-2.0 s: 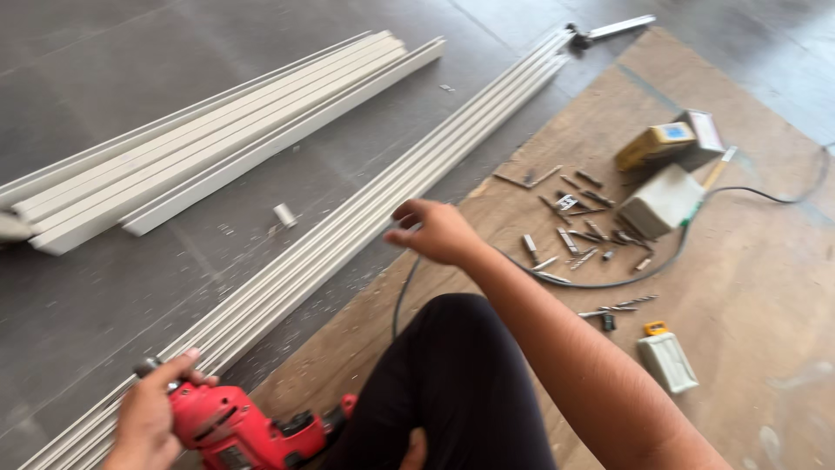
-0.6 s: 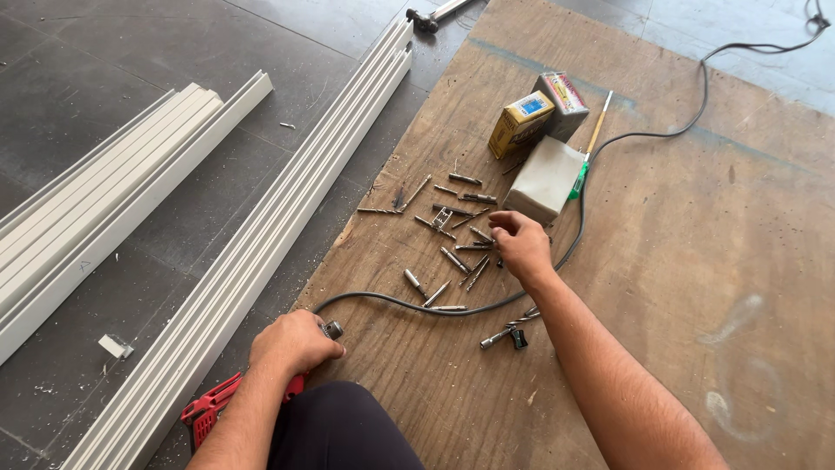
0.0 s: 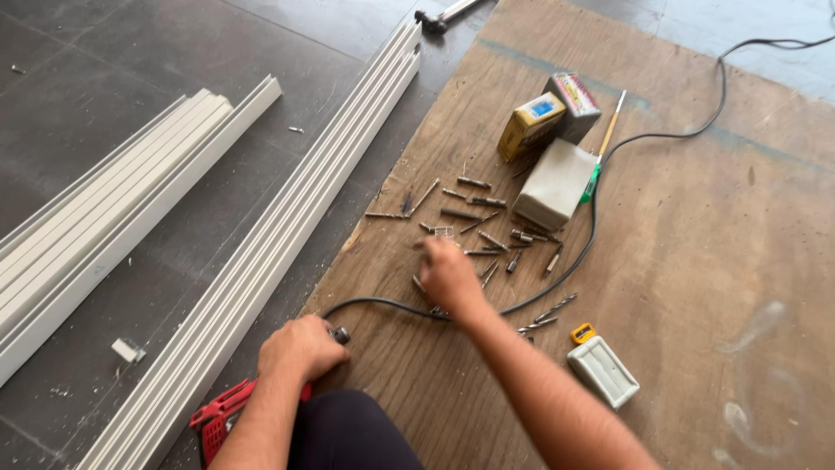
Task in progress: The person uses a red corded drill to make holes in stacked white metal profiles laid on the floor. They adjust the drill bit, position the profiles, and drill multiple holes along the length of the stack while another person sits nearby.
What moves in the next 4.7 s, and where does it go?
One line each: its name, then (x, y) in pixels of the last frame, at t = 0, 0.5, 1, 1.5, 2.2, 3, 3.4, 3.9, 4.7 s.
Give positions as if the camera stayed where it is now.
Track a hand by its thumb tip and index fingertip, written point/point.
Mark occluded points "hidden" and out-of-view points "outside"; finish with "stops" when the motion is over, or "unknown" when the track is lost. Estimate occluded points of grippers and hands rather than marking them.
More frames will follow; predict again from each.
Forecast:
red corded drill: (237, 411) (241, 408) (228, 417) outside outside outside outside outside outside
thin twist drill bit: (388, 215) (380, 213) (296, 273) (150, 376) outside outside outside outside outside
left hand: (342, 360)/(333, 341) (345, 361)/(333, 346) (331, 365)/(316, 350) outside outside outside outside outside outside
right hand: (421, 257)/(417, 247) (393, 222)/(380, 198) (360, 246)/(356, 234) (74, 437)/(60, 446) outside outside outside outside outside

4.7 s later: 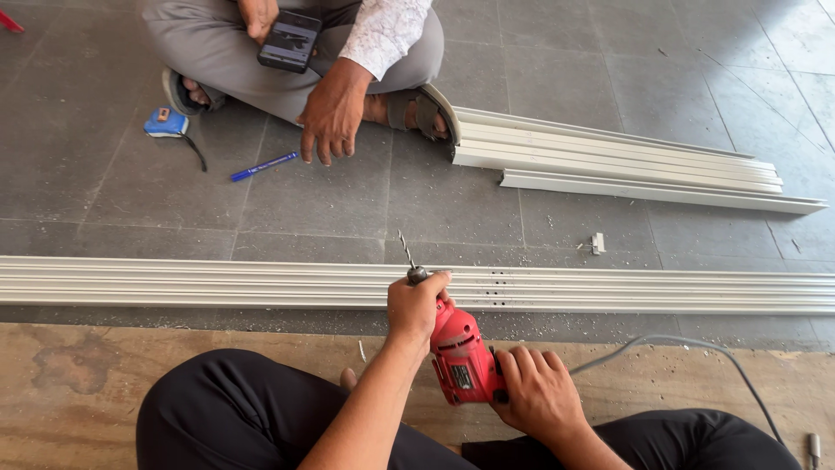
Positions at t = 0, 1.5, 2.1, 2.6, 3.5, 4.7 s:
left hand: (446, 273)/(442, 291) (457, 276)/(453, 293) (387, 246)/(425, 257) (448, 278)/(441, 292) (448, 283)/(441, 294) (395, 244)/(418, 262)
right hand: (497, 393)/(498, 353) (500, 401)/(510, 371) stops

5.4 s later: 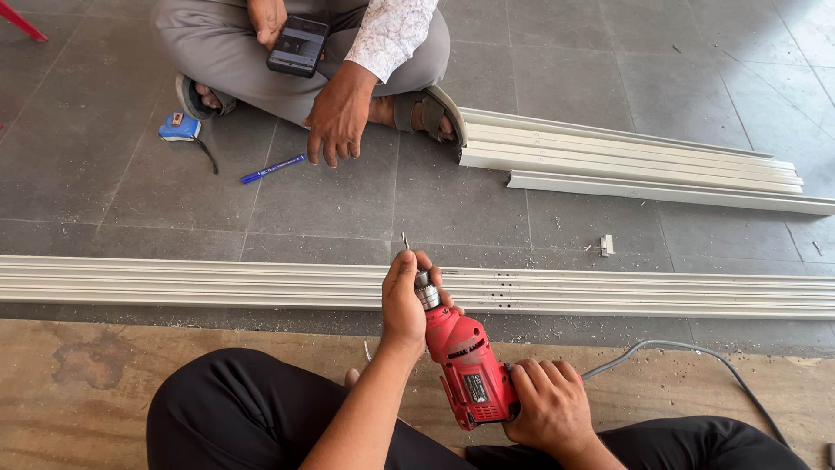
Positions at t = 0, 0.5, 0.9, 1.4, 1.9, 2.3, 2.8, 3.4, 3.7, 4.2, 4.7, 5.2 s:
red corded drill: (466, 366) (466, 366) (466, 367) (469, 361) (473, 364) (477, 364) (542, 323) (614, 281) (605, 278) (584, 269) (602, 267) (565, 252)
thin twist drill bit: (406, 244) (406, 255) (404, 259) (392, 256) (396, 263) (401, 265) (458, 274) (528, 285) (524, 285) (522, 285) (520, 284) hidden
left hand: (409, 252)/(426, 267) (454, 280)/(444, 302) (449, 287)/(441, 301) (440, 280)/(435, 290) (445, 285)/(437, 298) (448, 288)/(443, 299) (484, 260)/(490, 275) (484, 319)/(476, 262) stops
right hand: (516, 397)/(515, 375) (511, 399)/(514, 376) (512, 401)/(515, 373) (535, 389)/(526, 352) (537, 395)/(532, 362) (542, 400)/(534, 363) (568, 380)/(546, 302) (643, 316)/(618, 259) (627, 311)/(609, 255) (602, 299)/(577, 245) (609, 286)/(598, 253) (573, 264)/(567, 242)

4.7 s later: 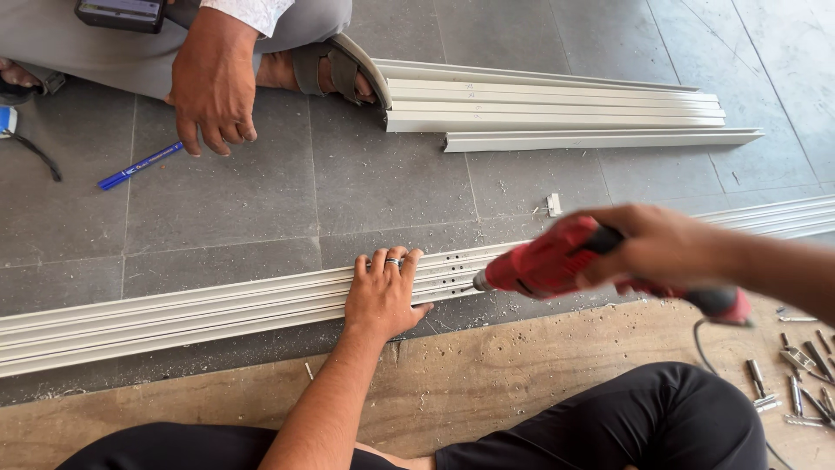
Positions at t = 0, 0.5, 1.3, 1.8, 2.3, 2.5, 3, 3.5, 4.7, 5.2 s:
red corded drill: (555, 261) (513, 245) (499, 242) (490, 296) (561, 281) (494, 298) (578, 274) (539, 272) (526, 254) (475, 258)
right hand: (566, 286)/(548, 241) (525, 263)/(513, 230) (507, 263)/(494, 238) (527, 329)/(509, 293) (570, 299)/(576, 272) (535, 333)/(515, 294) (598, 302)/(584, 248) (556, 305)/(542, 245) (538, 260)/(540, 239) (496, 274)/(489, 245)

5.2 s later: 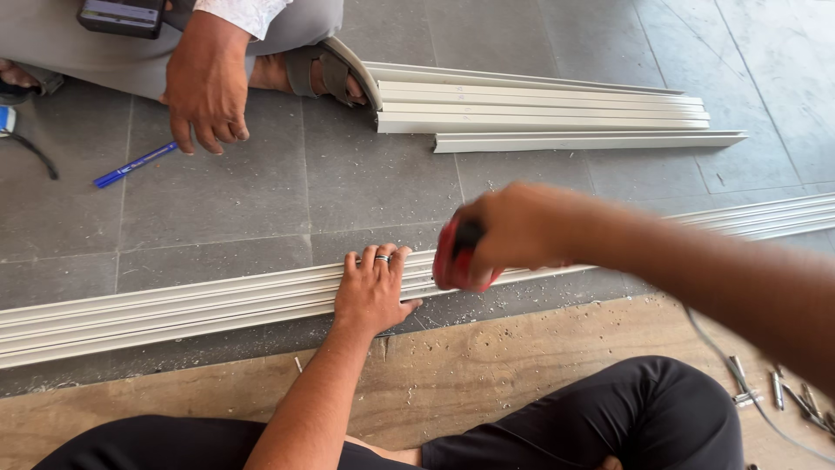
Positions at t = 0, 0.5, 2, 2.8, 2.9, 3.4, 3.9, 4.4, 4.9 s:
red corded drill: (461, 255) (506, 281) (533, 253) (518, 273) (474, 286) (533, 252) (502, 231) (512, 256) (507, 255)
right hand: (481, 270)/(474, 242) (539, 318)/(505, 256) (557, 294)/(532, 226) (531, 316)/(491, 241) (541, 312)/(478, 271) (551, 283)/(542, 242) (514, 259)/(494, 220) (535, 299)/(520, 229) (535, 297)/(507, 227)

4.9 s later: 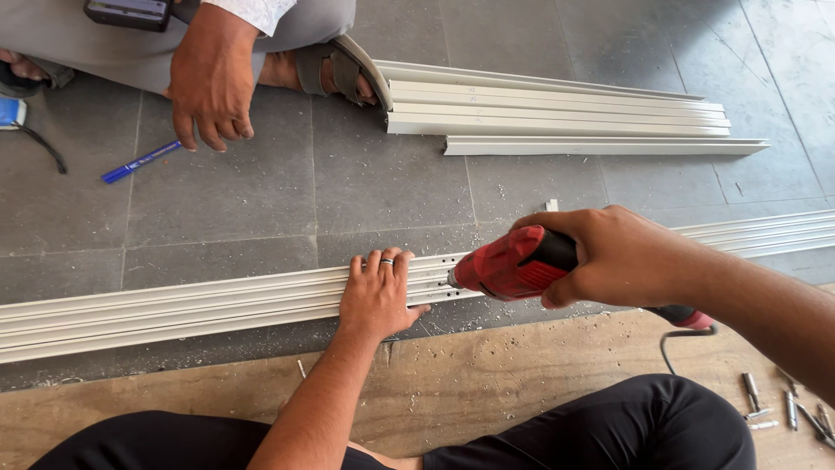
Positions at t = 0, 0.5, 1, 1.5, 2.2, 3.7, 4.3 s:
red corded drill: (513, 265) (488, 252) (478, 289) (520, 267) (506, 243) (558, 242) (544, 246)
thin twist drill bit: (442, 283) (441, 284) (440, 284) (438, 285) hidden (465, 266) (467, 266)
right hand: (541, 310)/(514, 236) (517, 290)/(493, 232) (535, 328)/(480, 267) (532, 311)/(527, 256) (532, 266)/(523, 241) (581, 290)/(570, 216) (572, 288)/(561, 228)

